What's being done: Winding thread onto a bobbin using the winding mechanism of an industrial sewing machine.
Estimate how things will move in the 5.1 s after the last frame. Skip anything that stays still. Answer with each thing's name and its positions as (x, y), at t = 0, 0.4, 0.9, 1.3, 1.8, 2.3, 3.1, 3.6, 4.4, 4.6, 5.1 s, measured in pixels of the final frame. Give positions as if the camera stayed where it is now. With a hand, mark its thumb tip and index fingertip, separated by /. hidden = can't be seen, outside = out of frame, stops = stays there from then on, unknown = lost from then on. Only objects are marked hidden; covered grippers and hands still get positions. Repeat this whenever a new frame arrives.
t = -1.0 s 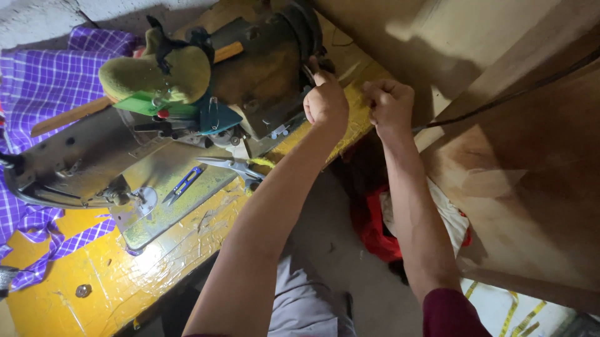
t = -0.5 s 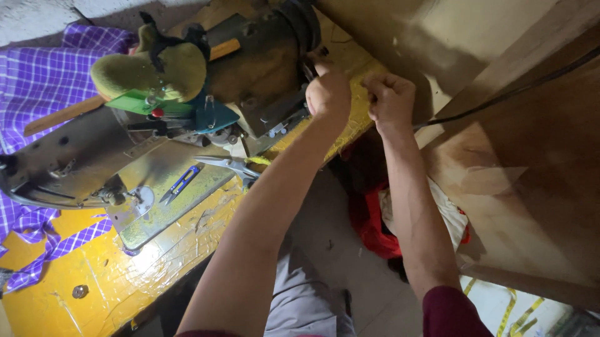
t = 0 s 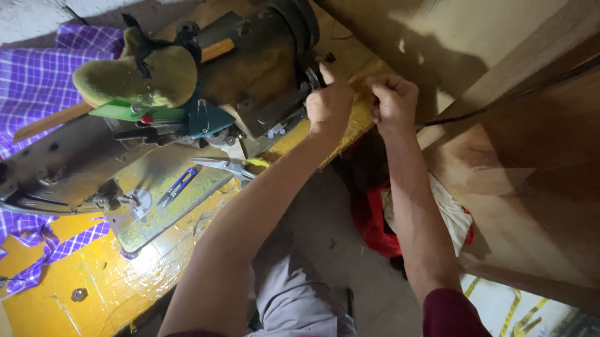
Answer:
thin sewing thread: (366, 81) (364, 81) (363, 81) (362, 82) (354, 85) (362, 86) (438, 138) (431, 144) stops
left hand: (333, 92)/(328, 70) (333, 104)/(325, 87) (335, 105)/(326, 85) (336, 100)/(325, 81) (331, 101)/(323, 68) (336, 98)/(323, 80) (327, 108)/(326, 73) stops
right hand: (372, 81)/(370, 91) (367, 79)/(370, 86) (370, 80)/(372, 89) (370, 81)/(371, 91) (358, 84)/(360, 93) (366, 85)/(373, 91) (446, 136)/(443, 142) (437, 141)/(433, 147) stops

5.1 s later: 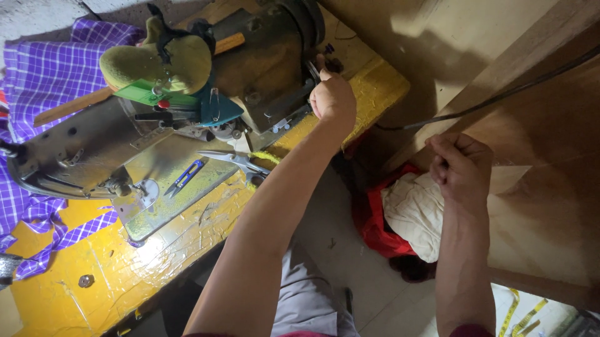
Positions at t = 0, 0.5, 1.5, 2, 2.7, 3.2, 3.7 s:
thin sewing thread: (427, 140) (425, 139) (422, 140) (421, 140) (421, 140) (417, 139) (414, 139)
right hand: (433, 137)/(431, 143) (432, 138)/(430, 142) (429, 137)/(427, 142) (427, 136)/(425, 142) (427, 137)/(427, 143) (422, 133)/(424, 140) (420, 137)/(420, 145)

